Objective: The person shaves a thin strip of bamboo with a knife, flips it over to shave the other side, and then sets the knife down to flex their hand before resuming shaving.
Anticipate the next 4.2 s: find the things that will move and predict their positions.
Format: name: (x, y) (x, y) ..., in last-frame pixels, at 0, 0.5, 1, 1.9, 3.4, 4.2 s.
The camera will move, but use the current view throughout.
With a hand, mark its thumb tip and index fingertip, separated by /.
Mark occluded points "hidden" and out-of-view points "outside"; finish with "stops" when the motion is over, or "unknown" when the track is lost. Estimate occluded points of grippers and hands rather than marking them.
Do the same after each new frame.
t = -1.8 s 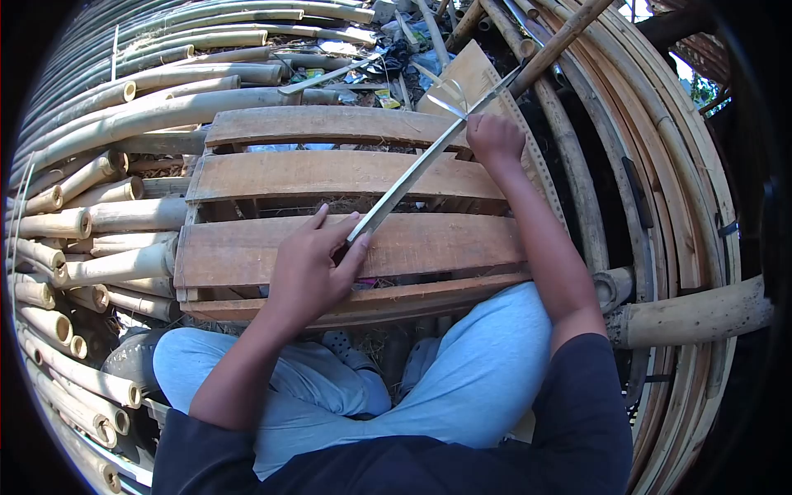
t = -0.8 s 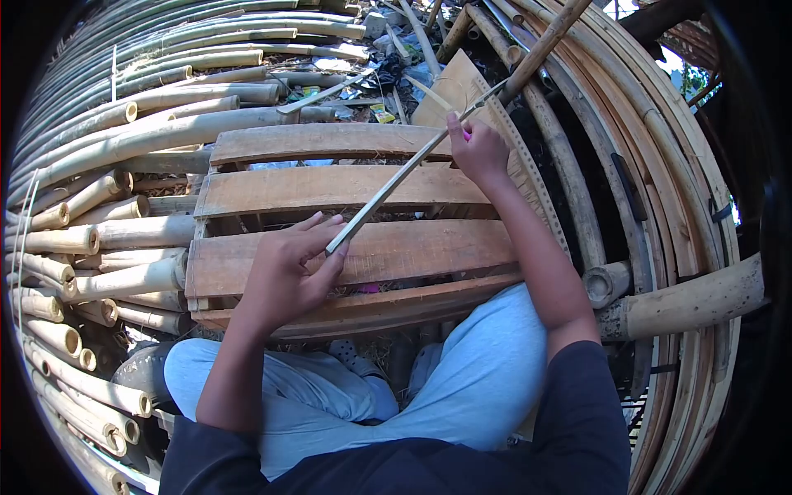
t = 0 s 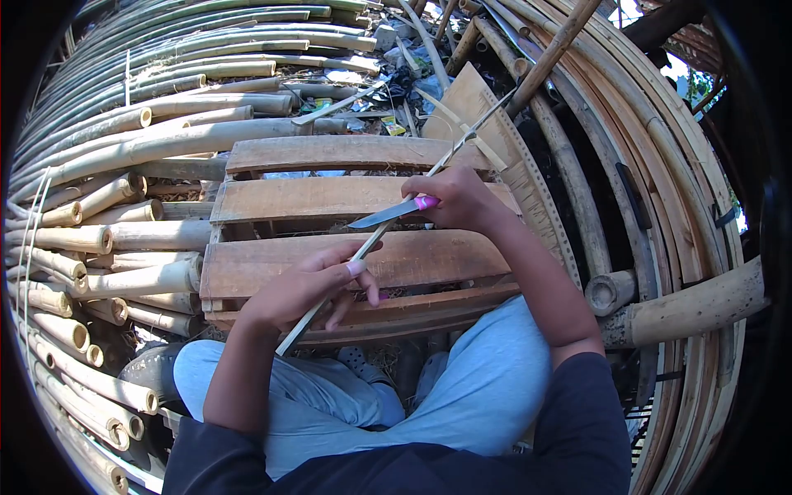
knife with pink handle: (408, 207) (467, 195) (412, 196) (422, 182) (465, 147) (458, 144)
left hand: (363, 259)/(379, 247) (357, 293)/(377, 225) (343, 285)/(327, 284) (341, 279)/(321, 284) (349, 297)/(365, 265) (346, 290)/(360, 263)
right hand: (409, 213)/(412, 193) (478, 198)/(479, 199) (427, 200)/(440, 205) (440, 185)/(451, 195) (471, 152)/(479, 165) (464, 147)/(471, 160)

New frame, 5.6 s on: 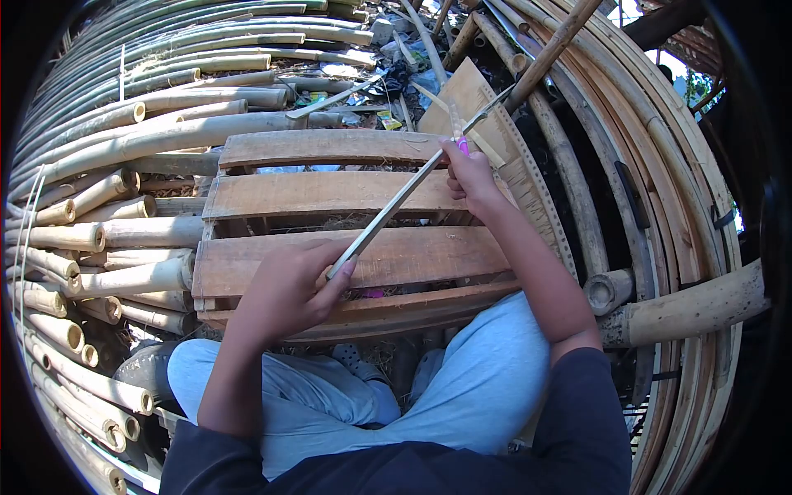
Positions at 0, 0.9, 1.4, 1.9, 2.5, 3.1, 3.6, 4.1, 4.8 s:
thin bamboo strip: (411, 184) (412, 171) (407, 166) (404, 169) stops
knife with pink handle: (460, 137) (386, 202) (395, 179) (406, 163) (418, 152) (449, 142) (390, 182) (366, 202) (403, 159)
left hand: (349, 263)/(352, 253) (344, 252)/(352, 232) (340, 245)/(344, 224) (338, 241)/(340, 222) (339, 241)/(340, 223) (335, 241)/(340, 219) (338, 242)/(341, 222) (333, 231)/(336, 225) (336, 237)/(336, 223)
right hand: (444, 138)/(444, 159) (398, 198)/(411, 215) (409, 170)/(418, 193) (420, 159)/(430, 180) (432, 147)/(440, 167) (469, 139)/(474, 154) (404, 177)/(417, 199) (389, 185)/(403, 205) (416, 157)/(426, 180)

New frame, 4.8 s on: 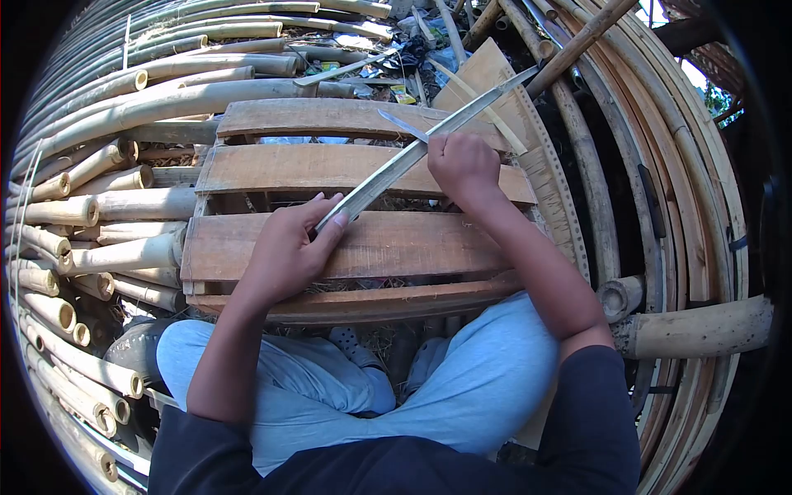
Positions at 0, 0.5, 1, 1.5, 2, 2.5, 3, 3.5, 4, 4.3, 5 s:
knife with pink handle: (421, 136) (414, 146) (401, 157) (399, 159) (440, 125) (464, 121) (390, 182) (446, 133) (389, 177) (386, 181) (402, 158)
right hand: (436, 136)/(444, 162) (430, 141)/(436, 165) (418, 148)/(428, 169) (429, 139)/(438, 160) (448, 127)/(456, 147) (478, 118)/(481, 137) (411, 167)/(424, 189) (458, 126)/(462, 149) (416, 155)/(426, 174) (402, 172)/(419, 192) (420, 153)/(430, 173)

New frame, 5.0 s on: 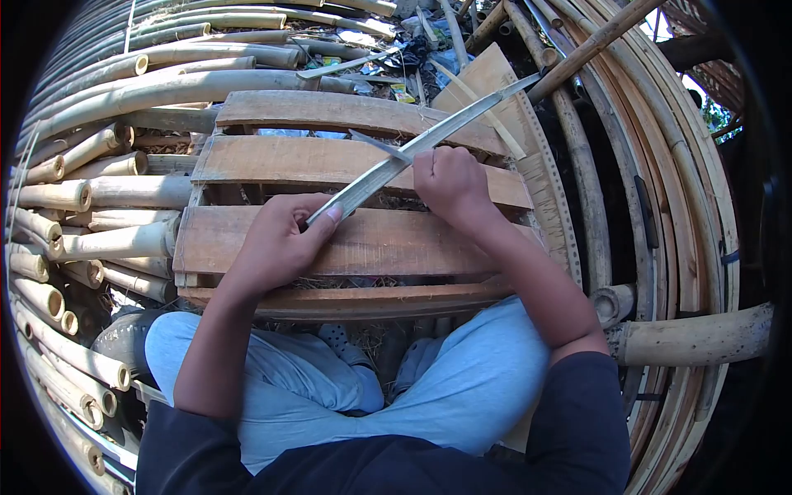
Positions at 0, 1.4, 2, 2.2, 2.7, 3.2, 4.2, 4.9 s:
thin bamboo strip: (417, 146) (416, 149) (417, 149) (416, 146) (422, 156) (445, 159) (450, 164) (442, 157)
knife with pink handle: (403, 157) (467, 119) (469, 117) (486, 127) (424, 149) (431, 160) (425, 184) (422, 175)
left hand: (338, 215)/(340, 215) (341, 218)/(343, 211) (341, 217)/(343, 210) (339, 210)/(341, 204) (348, 230)/(354, 202) (365, 245)/(364, 219) (372, 250)/(376, 224) (363, 239)/(367, 213)
right hand: (422, 153)/(430, 173) (479, 117)/(481, 136) (482, 117)/(486, 136) (498, 126)/(502, 143) (441, 144)/(451, 168) (445, 159)/(452, 182) (449, 169)/(459, 193) (441, 166)/(448, 186)

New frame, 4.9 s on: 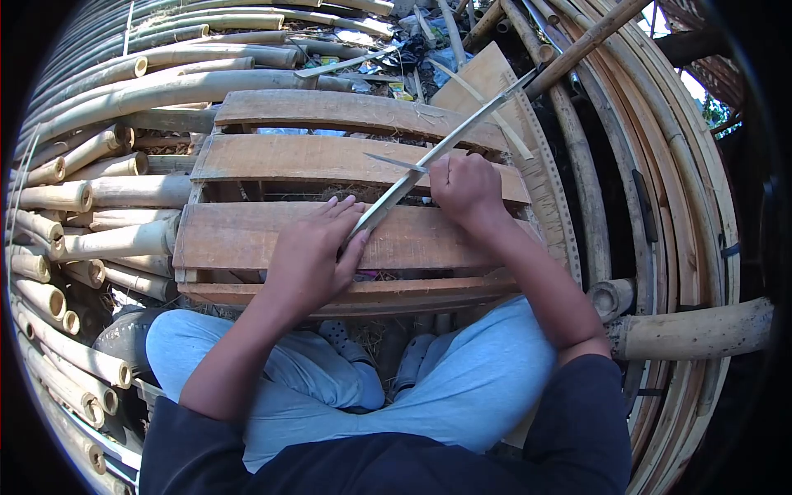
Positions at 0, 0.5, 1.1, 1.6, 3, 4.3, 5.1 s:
knife with pink handle: (418, 170) (420, 165) (409, 187) (418, 173) (460, 128) (489, 110) (498, 102)
right hand: (437, 160)/(444, 181) (432, 168)/(442, 190) (427, 173)/(439, 194) (435, 162)/(449, 180) (467, 129)/(472, 142) (472, 111)/(476, 115) (468, 116)/(467, 122)

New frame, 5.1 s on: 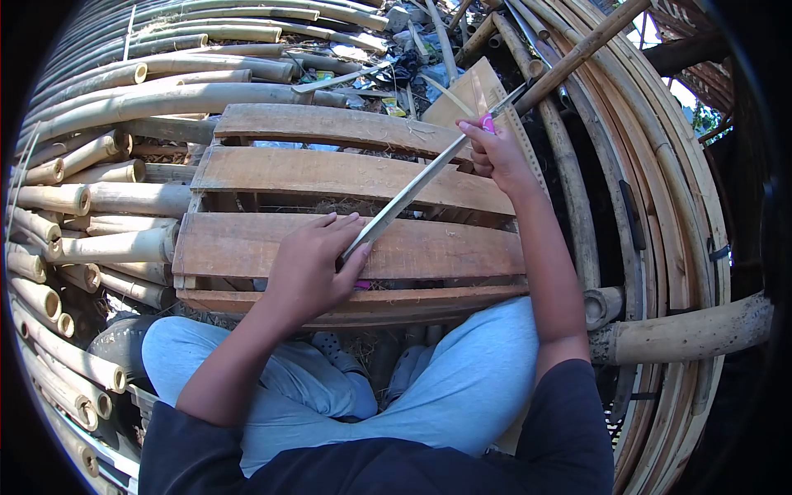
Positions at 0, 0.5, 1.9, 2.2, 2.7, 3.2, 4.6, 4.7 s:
knife with pink handle: (486, 119) (487, 127) (492, 136) (471, 135) (474, 137) (485, 132) (362, 229) (359, 228)
left hand: (361, 245)/(367, 222) (355, 232)/(362, 208) (353, 257)/(371, 218) (349, 248)/(369, 215) (366, 261)/(376, 228) (361, 259)/(369, 230) (356, 246)/(358, 221) (356, 248)/(358, 221)
right hand: (457, 132)/(456, 139) (476, 127)/(467, 139) (481, 131)/(468, 131) (458, 136)/(440, 139) (462, 139)/(446, 142) (473, 143)/(459, 147) (370, 245)/(393, 244) (371, 242)/(393, 243)

